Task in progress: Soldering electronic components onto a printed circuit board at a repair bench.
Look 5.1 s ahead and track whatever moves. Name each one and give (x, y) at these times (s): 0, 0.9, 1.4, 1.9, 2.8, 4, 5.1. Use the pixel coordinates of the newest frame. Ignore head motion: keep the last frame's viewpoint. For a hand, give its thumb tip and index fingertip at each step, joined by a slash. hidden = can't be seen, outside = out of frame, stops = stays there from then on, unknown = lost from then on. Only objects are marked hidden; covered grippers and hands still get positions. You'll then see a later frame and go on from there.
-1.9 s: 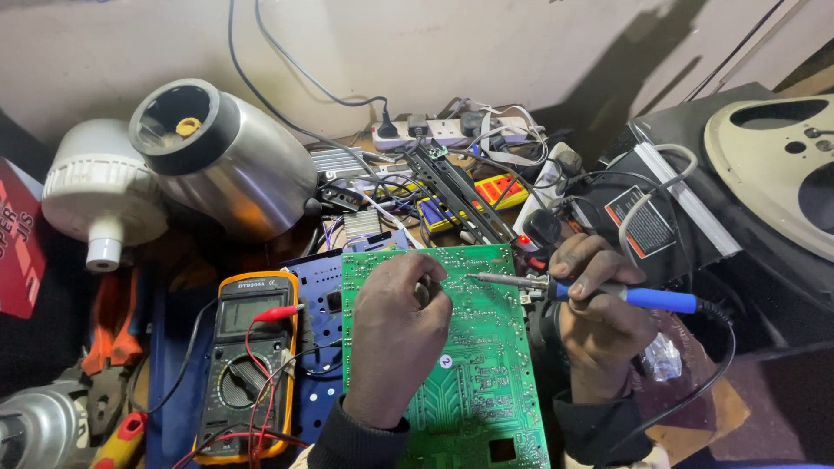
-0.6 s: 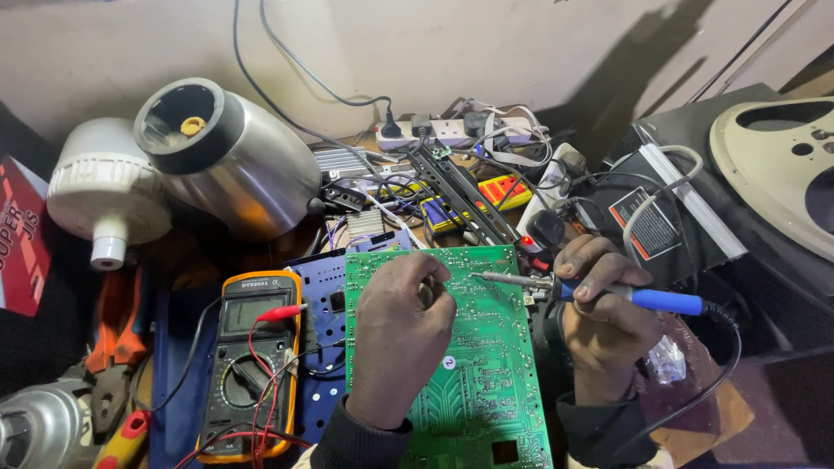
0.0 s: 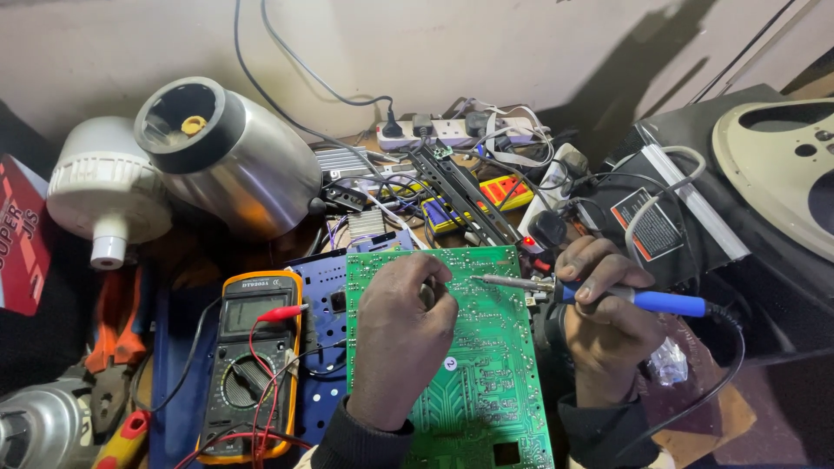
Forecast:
right hand: (594, 312)/(585, 303) (600, 310)/(587, 293) (597, 310)/(588, 297) (599, 308)/(593, 310) (602, 307)/(591, 293) (601, 306)/(588, 290) (609, 295)/(599, 279)

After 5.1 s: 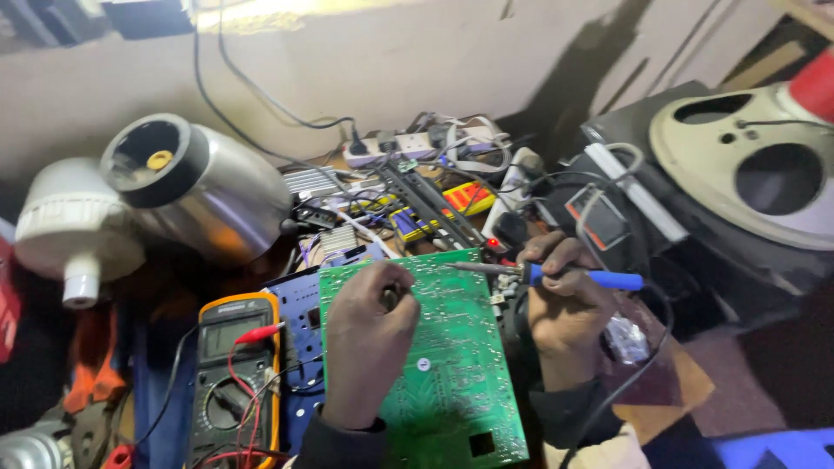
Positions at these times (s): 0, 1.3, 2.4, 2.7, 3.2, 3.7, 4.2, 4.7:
right hand: (560, 288)/(551, 274) (547, 290)/(546, 290) (553, 292)/(549, 289) (551, 294)/(545, 285) (548, 292)/(546, 290) (541, 289)/(538, 279) (549, 291)/(546, 277) (545, 291)/(544, 284)

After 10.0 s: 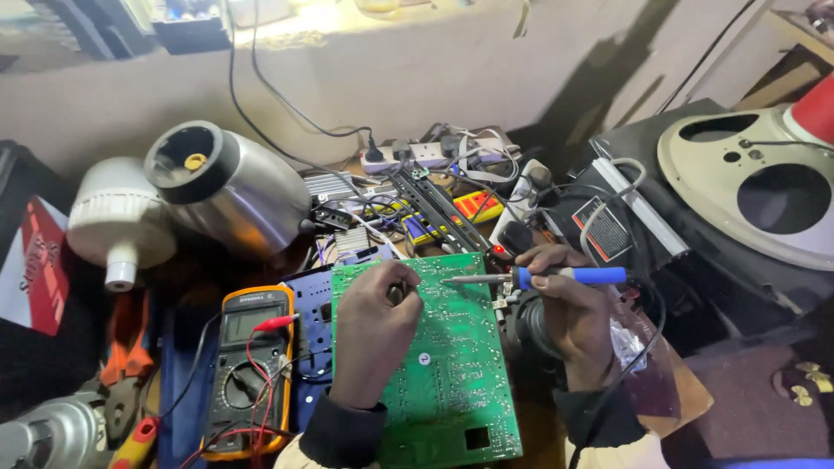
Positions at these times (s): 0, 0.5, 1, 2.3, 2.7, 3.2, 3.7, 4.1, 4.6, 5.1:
blue-handled soldering iron: (533, 278) (528, 278) (530, 278) (556, 269) (566, 281) (529, 285) stops
right hand: (541, 284)/(541, 277) (535, 285)/(536, 281) (537, 285)/(534, 278) (568, 280)/(564, 266) (576, 289)/(575, 278) (536, 295)/(533, 284) stops

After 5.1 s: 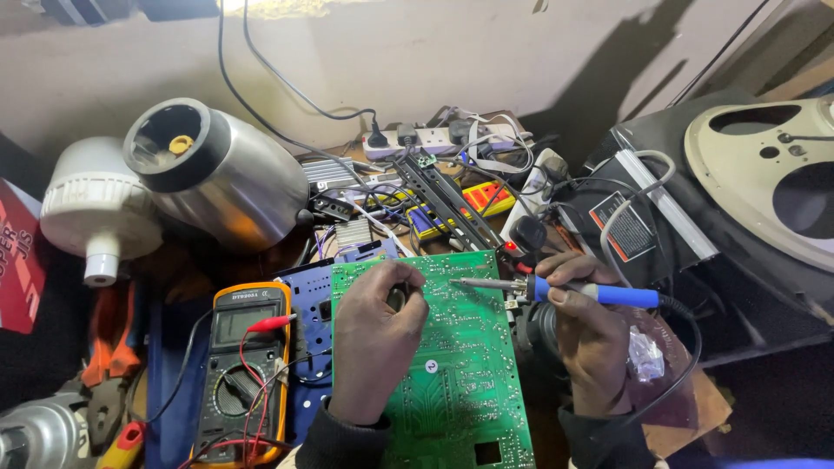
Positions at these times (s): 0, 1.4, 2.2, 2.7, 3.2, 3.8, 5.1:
blue-handled soldering iron: (553, 289) (552, 291) (552, 286) (642, 291) (604, 296) stops
right hand: (557, 298)/(558, 286) (561, 299)/(560, 287) (558, 292)/(560, 279) (661, 306)/(661, 289) (609, 304)/(614, 293) stops

